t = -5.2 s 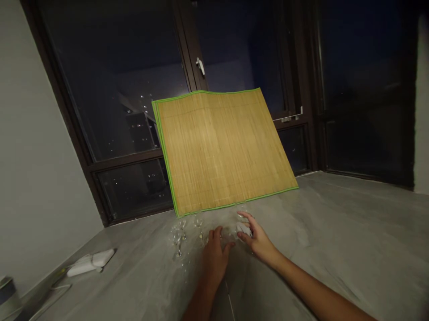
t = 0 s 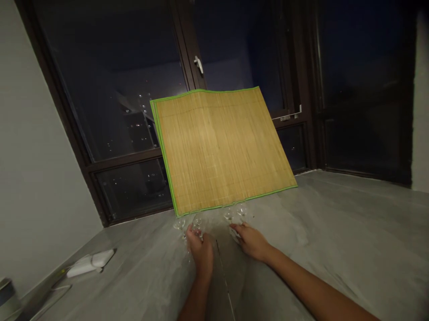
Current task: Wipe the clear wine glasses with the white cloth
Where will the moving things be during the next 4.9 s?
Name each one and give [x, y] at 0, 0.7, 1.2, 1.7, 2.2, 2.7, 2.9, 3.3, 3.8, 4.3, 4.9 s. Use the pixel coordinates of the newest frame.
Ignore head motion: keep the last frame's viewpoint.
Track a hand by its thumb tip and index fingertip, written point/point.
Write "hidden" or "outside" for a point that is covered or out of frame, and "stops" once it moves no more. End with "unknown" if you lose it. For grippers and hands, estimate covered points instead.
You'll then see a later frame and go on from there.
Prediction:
white cloth: [235, 234] [231, 231] [236, 230] [233, 243] [234, 238] [241, 223] [246, 218] [250, 216] [225, 265] [230, 255] [241, 239]
clear wine glass: [197, 229] [218, 234] [220, 235] [222, 240] [224, 239] [225, 233] [226, 232] [229, 232] [238, 227] [247, 222] [247, 222]
clear wine glass: [199, 224] [199, 224] [199, 224] [199, 224] [199, 224] [199, 224] [199, 224] [199, 224] [199, 224] [200, 228] [204, 232]
left hand: [204, 234]/[195, 223] [221, 247]/[223, 228] [216, 246]/[215, 226] [224, 250]/[224, 233] [224, 252]/[225, 232] [224, 246]/[222, 228] [227, 240]/[223, 229] [234, 243]/[228, 230] [197, 235]/[191, 230] [199, 232]/[198, 227] [203, 228]/[202, 230]
right hand: [240, 238]/[230, 226] [238, 238]/[228, 218] [235, 235]/[234, 212] [237, 248]/[228, 220] [237, 244]/[229, 221] [241, 227]/[239, 208] [246, 218]/[249, 201] [250, 219]/[251, 202] [236, 272]/[213, 251] [235, 257]/[224, 241] [248, 242]/[239, 232]

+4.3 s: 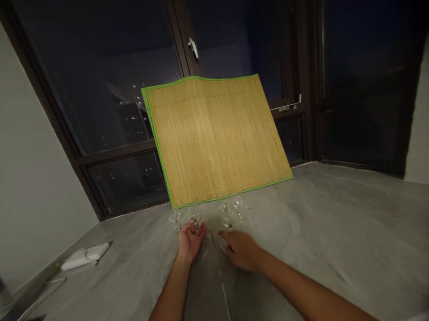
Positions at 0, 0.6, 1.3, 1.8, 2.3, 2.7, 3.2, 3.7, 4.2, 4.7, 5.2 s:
white cloth: [225, 246] [235, 230] [226, 229] [238, 216] [234, 218] [231, 228] [229, 233] [225, 232] [237, 217] [239, 218] [236, 231]
clear wine glass: [194, 221] [198, 225] [213, 225] [218, 225] [216, 223] [218, 226] [219, 231] [218, 231] [216, 225] [214, 222] hidden
left hand: [193, 224]/[193, 220] [198, 221]/[197, 222] [219, 236]/[219, 220] [218, 237]/[218, 221] [215, 233]/[212, 218] [215, 237]/[215, 221] [225, 244]/[220, 226] [228, 243]/[221, 227] [220, 227]/[213, 223] [216, 220]/[218, 218] [191, 221]/[192, 218]
right hand: [230, 248]/[218, 233] [242, 233]/[234, 224] [232, 233]/[223, 217] [242, 223]/[232, 207] [234, 226]/[232, 205] [233, 237]/[225, 209] [232, 247]/[222, 214] [233, 243]/[221, 216] [240, 226]/[234, 202] [241, 227]/[235, 204] [240, 242]/[224, 222]

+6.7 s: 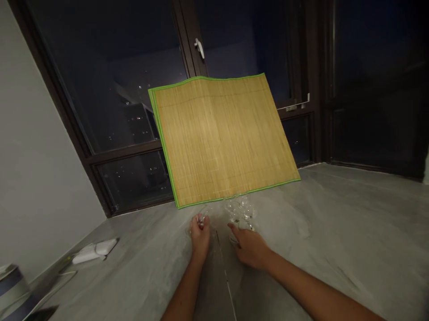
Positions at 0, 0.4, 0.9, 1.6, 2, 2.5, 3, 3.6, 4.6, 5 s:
white cloth: [234, 239] [231, 234] [229, 230] [235, 224] [234, 225] [229, 235] [249, 212] [273, 201] stops
clear wine glass: [196, 222] [205, 223] [214, 226] [217, 228] [212, 225] [214, 227] [214, 226] [220, 227] [225, 226] [223, 226]
right hand: [240, 245]/[230, 224] [240, 245]/[227, 222] [240, 240]/[226, 220] [242, 236]/[232, 213] [236, 235]/[232, 210] [234, 252]/[224, 216] [251, 220]/[249, 198] [272, 205]/[277, 194] [271, 206]/[271, 200] [271, 203]/[271, 200]

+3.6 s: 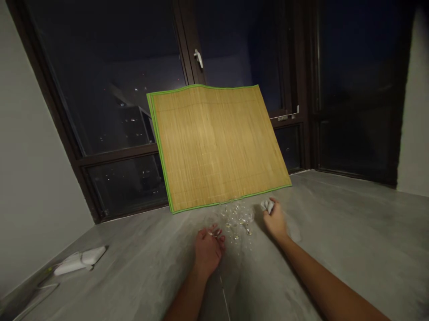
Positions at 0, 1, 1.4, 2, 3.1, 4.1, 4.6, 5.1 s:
clear wine glass: [235, 226] [235, 226] [235, 226] [235, 226] [235, 226] [230, 227] [206, 225] [182, 228]
clear wine glass: [216, 232] [221, 232] [219, 231] [220, 227] [183, 223] stops
left hand: [209, 229]/[215, 226] [214, 241]/[215, 244] [216, 243]/[218, 246] [224, 255]/[232, 244] [193, 240]/[189, 234] [242, 254]/[241, 243] [218, 247]/[216, 243] [198, 244]/[189, 238]
right hand: [266, 210]/[271, 199] [265, 211]/[265, 205] [265, 208]/[265, 206] [262, 207]/[263, 206] stops

